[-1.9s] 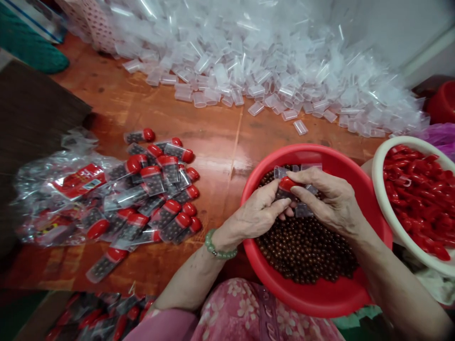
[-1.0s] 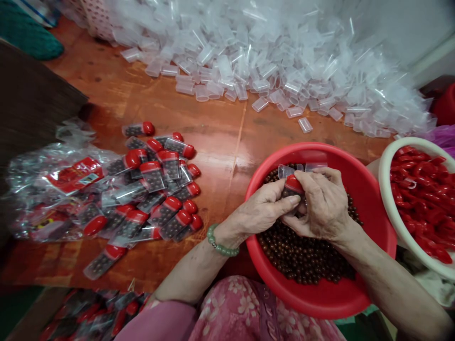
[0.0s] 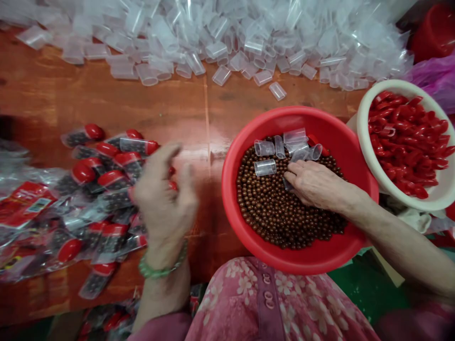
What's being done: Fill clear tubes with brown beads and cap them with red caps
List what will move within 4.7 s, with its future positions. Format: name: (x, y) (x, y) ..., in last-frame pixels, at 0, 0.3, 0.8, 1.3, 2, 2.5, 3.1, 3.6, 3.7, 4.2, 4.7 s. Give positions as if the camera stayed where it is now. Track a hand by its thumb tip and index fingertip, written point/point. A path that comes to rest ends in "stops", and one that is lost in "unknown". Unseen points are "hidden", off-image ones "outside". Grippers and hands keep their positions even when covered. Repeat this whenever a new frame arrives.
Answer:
bead-filled clear tube with red cap: (174, 194) (159, 215) stops
clear plastic tube: (289, 182) (283, 186) (266, 197) (283, 180) (283, 187) (278, 178) (274, 184) (272, 183) (273, 183) (271, 179) (270, 178)
red plastic cap: (323, 151) (323, 151) (323, 151) (323, 151) (323, 151) (323, 151) (304, 159) (285, 173) (288, 173) (298, 167) (302, 166)
left hand: (196, 173)/(202, 157) (240, 165)/(251, 150) (239, 170)/(253, 150) (270, 184)/(276, 157) (289, 191)/(291, 184) (291, 185)/(290, 172) (296, 192)/(288, 185) (291, 192)/(290, 181) (290, 191)/(288, 184) (291, 188)/(285, 183) (290, 187)/(284, 182)
right hand: (295, 185)/(290, 183) (279, 200)/(275, 200) (267, 214)/(252, 193) (282, 195)/(266, 175) (327, 150)/(322, 152) (304, 160)/(313, 154) (301, 168)/(291, 166) (290, 179)/(274, 171) (293, 178)/(277, 171) (302, 173)/(287, 165) (307, 169)/(293, 165)

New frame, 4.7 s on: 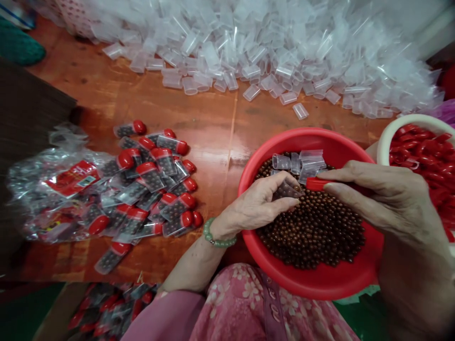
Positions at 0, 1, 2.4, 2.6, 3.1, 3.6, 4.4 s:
clear plastic tube: (287, 191) (283, 185) (272, 182) (272, 180) (274, 181) (282, 193) (286, 188)
red plastic cap: (320, 185) (327, 181) (328, 176) (301, 178) (294, 180) (299, 167) (292, 171)
left hand: (305, 202)/(299, 197) (305, 196)/(297, 188) (309, 188)/(298, 181) (309, 188)/(295, 181) (305, 183)/(291, 176) (297, 219)/(311, 188) (298, 191)/(306, 191)
right hand: (324, 188)/(311, 183) (332, 187)/(323, 178) (320, 179)/(333, 168) (301, 188)/(304, 172) (293, 193)/(298, 178) (299, 172)/(302, 160) (282, 202)/(283, 169)

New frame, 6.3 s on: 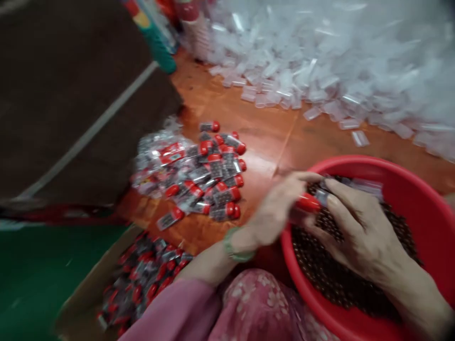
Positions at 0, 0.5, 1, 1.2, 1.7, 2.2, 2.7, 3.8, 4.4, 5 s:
clear plastic tube: (301, 210) (248, 186) (204, 165) stops
red plastic cap: (308, 202) (254, 177) (210, 157) stops
clear plastic tube: hidden (357, 202) (344, 206) (326, 213) (328, 215) (331, 218) (366, 217) (348, 209) (347, 205) (357, 221)
right hand: (320, 221)/(328, 193) (373, 207)/(371, 202) (338, 210)/(340, 206) (324, 220)/(318, 207) (333, 223)/(325, 225) (328, 229)/(316, 207) (368, 232)/(345, 201) (435, 196)/(414, 194) outside (444, 240)/outside

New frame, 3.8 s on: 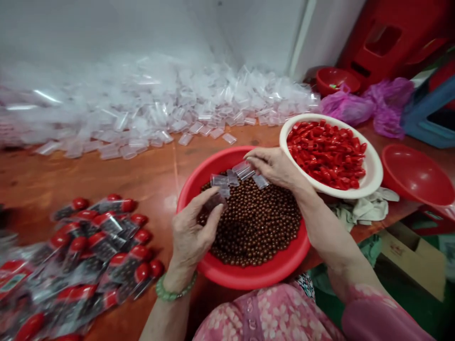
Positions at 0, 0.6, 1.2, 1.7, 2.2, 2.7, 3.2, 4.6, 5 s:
clear plastic tube: (215, 201) (215, 198) (226, 204) (275, 196) (255, 180) (239, 190) (224, 202) (198, 213) (199, 215)
red plastic cap: hidden hidden hidden hidden hidden hidden hidden (246, 204) (245, 188)
handful of red caps: hidden hidden hidden (321, 161) (326, 155) (328, 137) (273, 181) (246, 196) (246, 196)
left hand: (220, 207)/(216, 190) (221, 209)/(223, 194) (227, 211)/(232, 198) (280, 199)/(287, 193) (260, 182)/(263, 174) (249, 189)/(250, 180) (231, 202)/(237, 189) (206, 216)/(207, 205) (209, 219)/(207, 205)
right hand: (248, 160)/(243, 165) (276, 145)/(270, 144) (304, 170)/(308, 151) (299, 162)/(299, 157) (305, 160)/(306, 154) (316, 139)/(309, 132) (267, 190)/(266, 174) (247, 207)/(247, 203) (246, 194)/(247, 190)

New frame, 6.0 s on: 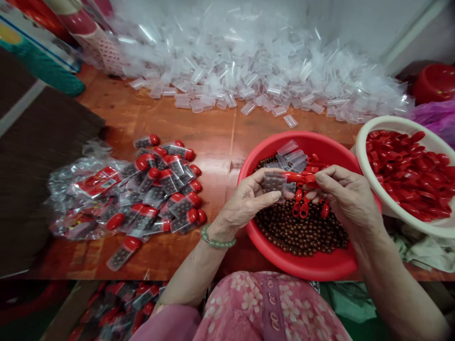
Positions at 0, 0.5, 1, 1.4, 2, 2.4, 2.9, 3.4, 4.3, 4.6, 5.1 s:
red plastic cap: (306, 178) (297, 175) (288, 192) (293, 189) (293, 188) (299, 185) (281, 175) (282, 170) (278, 172) (278, 174) (273, 173)
left hand: (287, 195)/(287, 176) (287, 194)/(288, 179) (286, 191)/(277, 163) (277, 186)/(281, 165) (277, 190)/(284, 167) (279, 195)/(284, 166) (297, 202)/(297, 200) (281, 186)/(288, 183) (283, 185)/(283, 188) (282, 186)/(284, 188) (283, 174)/(287, 183)
right hand: (313, 176)/(315, 180) (303, 175)/(307, 176) (288, 202)/(277, 181) (289, 199)/(283, 179) (290, 197)/(286, 179) (295, 190)/(301, 182) (276, 178)/(284, 173) (282, 176)/(283, 169) (271, 194)/(272, 158) (271, 197)/(271, 161) (267, 201)/(269, 161)

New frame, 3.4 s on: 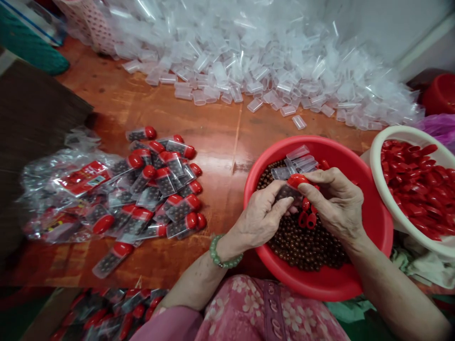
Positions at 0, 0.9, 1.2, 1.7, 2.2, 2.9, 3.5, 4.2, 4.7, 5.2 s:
clear plastic tube: (289, 194) (288, 195) (289, 198) (287, 201) (289, 204) (191, 170) hidden hidden hidden hidden
red plastic cap: (298, 181) (293, 182) (293, 185) (288, 184) (284, 185) hidden hidden hidden hidden hidden
clear plastic tube: hidden hidden hidden hidden hidden (294, 193) (289, 192) (283, 190) (278, 211) (276, 215)
left hand: (296, 199)/(302, 194) (298, 197)/(297, 200) (298, 199)/(298, 201) (304, 188)/(303, 195) (307, 197)/(298, 195) (194, 165)/(193, 147) (262, 177)/(271, 165) (261, 178)/(269, 167) (262, 179)/(270, 170) (266, 178)/(271, 172)
right hand: (298, 187)/(300, 180) (283, 205)/(289, 168) (282, 208)/(289, 172) (277, 212)/(287, 172) (279, 216)/(286, 179) (296, 198)/(295, 191) (280, 213)/(271, 209) (279, 202)/(276, 185) (274, 199)/(287, 211) (286, 213)/(273, 208)

